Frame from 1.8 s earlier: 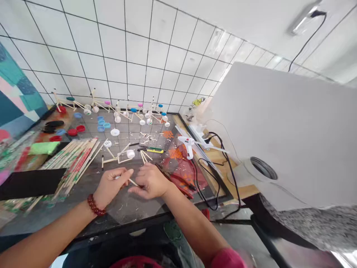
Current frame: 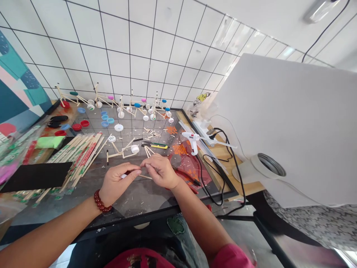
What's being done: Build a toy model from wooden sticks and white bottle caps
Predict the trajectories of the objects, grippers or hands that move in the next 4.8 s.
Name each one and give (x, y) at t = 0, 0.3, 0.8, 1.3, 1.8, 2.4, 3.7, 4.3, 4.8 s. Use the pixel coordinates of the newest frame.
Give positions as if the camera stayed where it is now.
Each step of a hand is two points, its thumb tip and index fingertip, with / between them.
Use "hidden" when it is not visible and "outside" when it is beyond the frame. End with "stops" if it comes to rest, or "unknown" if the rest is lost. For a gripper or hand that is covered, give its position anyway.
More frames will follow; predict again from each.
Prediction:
white bottle cap: (124, 176) (124, 176) (124, 176) (124, 176) (124, 176) hidden (124, 162) (135, 170) (136, 164)
left hand: (140, 171)/(141, 172) (139, 171)/(137, 171) (139, 171)/(136, 173) (140, 171)/(137, 172) (140, 171)/(137, 173) (140, 180)/(137, 185) (131, 163)/(130, 158) (140, 167)/(141, 167) (143, 170)/(141, 160)
right hand: (145, 165)/(139, 168) (140, 167)/(135, 168) (137, 169)/(135, 169) (139, 169)/(136, 168) (140, 170)/(138, 170) (139, 180)/(146, 181) (178, 143)/(168, 150) (155, 152)/(149, 151) (148, 160)/(143, 158)

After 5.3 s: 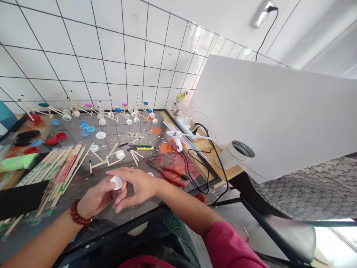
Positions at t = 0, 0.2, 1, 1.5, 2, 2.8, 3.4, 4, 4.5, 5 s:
white hot glue gun: (176, 136) (176, 136) (176, 136) (176, 136) (175, 135) (147, 175) (144, 175) (147, 177) (143, 180) (150, 176)
white bottle cap: (116, 182) (114, 189) (112, 175) (118, 175) (124, 176) (123, 173) (123, 174) (121, 175) (121, 177) (124, 177)
left hand: (119, 182)/(120, 196) (108, 191)/(115, 198) (114, 180)/(120, 174) (127, 184)/(122, 194) (127, 181)/(130, 170) (127, 179)/(128, 165) (127, 181)/(128, 167) (126, 178)/(128, 170) (126, 179)/(129, 172) (130, 180)/(130, 171)
right hand: (116, 209)/(103, 177) (116, 208)/(111, 184) (138, 156)/(138, 160) (160, 145)/(161, 151) (170, 140)/(174, 138) (150, 183)/(149, 176) (146, 183)/(146, 178) (149, 186)/(150, 177) (148, 187)/(146, 178) (150, 186)/(151, 179)

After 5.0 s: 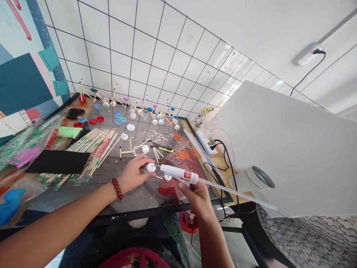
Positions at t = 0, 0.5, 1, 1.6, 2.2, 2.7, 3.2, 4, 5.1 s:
white hot glue gun: (179, 173) (183, 173) (173, 173) (177, 173) (194, 150) (193, 150) (198, 148) (182, 158) (183, 160)
white bottle cap: (151, 167) (150, 162) (152, 162) (152, 162) (154, 164) (146, 175) stops
short wooden stick: (159, 177) (159, 177) (159, 177) (159, 177) (159, 177) (159, 177) (159, 177) (156, 158) (156, 158)
left hand: (155, 172)/(156, 164) (154, 166)/(153, 159) (150, 162)/(153, 159) (152, 162)/(153, 160) (154, 169)/(154, 161) (139, 180)/(152, 169) (159, 176)/(157, 182) (164, 160)/(159, 155) (163, 163)/(158, 156)
right hand: (176, 182)/(173, 177) (180, 181)/(176, 176) (171, 181)/(170, 173) (176, 180)/(175, 174) (190, 154)/(190, 150) (189, 154)/(190, 150) (193, 152)/(191, 149) (178, 163)/(176, 159) (180, 166)/(178, 162)

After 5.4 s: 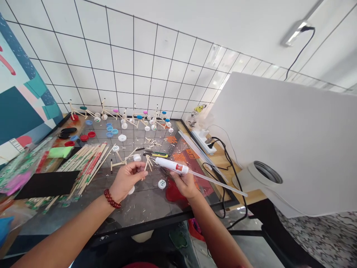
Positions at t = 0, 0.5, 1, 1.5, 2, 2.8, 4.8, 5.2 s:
white hot glue gun: (172, 165) (172, 167) (171, 168) (173, 166) (174, 166) (175, 166) hidden (194, 153)

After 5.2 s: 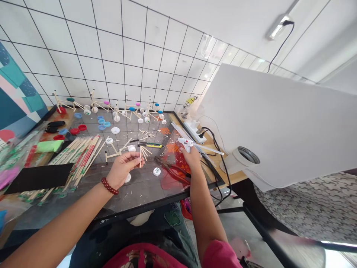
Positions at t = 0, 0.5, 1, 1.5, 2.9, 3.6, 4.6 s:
white bottle cap: (128, 178) (128, 178) (128, 178) (134, 162) (128, 146) stops
short wooden stick: (141, 157) (138, 154) (150, 141) (154, 140) (137, 145) stops
left hand: (145, 158)/(142, 157) (143, 157)/(138, 156) (142, 165)/(138, 159) (133, 166)/(135, 162) (131, 150)/(127, 141) (133, 150)/(128, 142) (135, 152)/(129, 144)
right hand: (181, 148)/(185, 146) (145, 167)/(145, 159) (148, 144)/(148, 147) (154, 144)/(153, 144) (145, 143)/(140, 143) stops

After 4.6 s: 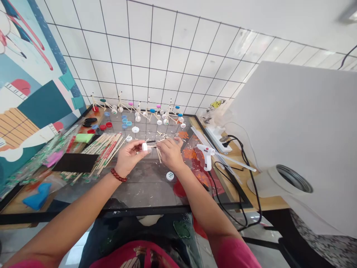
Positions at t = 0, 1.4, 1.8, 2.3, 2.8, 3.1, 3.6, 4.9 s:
white bottle cap: (145, 147) (137, 170) (137, 171) (136, 169) (136, 171) (137, 172) (136, 173) hidden
short wooden stick: (153, 147) (145, 170) (144, 170) (145, 169) (146, 170) (146, 171) (143, 172) (150, 170)
left hand: (150, 152)/(145, 143) (137, 174)/(142, 163) (137, 174)/(141, 167) (137, 175)/(141, 163) (138, 175)/(141, 167) (140, 176)/(143, 169) (140, 177)/(143, 170) (142, 170)/(151, 166)
right hand: (161, 146)/(155, 146) (151, 169)/(150, 171) (151, 170)/(150, 171) (156, 158)/(156, 160) (152, 165)/(153, 163) (146, 175)/(147, 172) (147, 172)/(148, 174) (208, 162)/(214, 158)

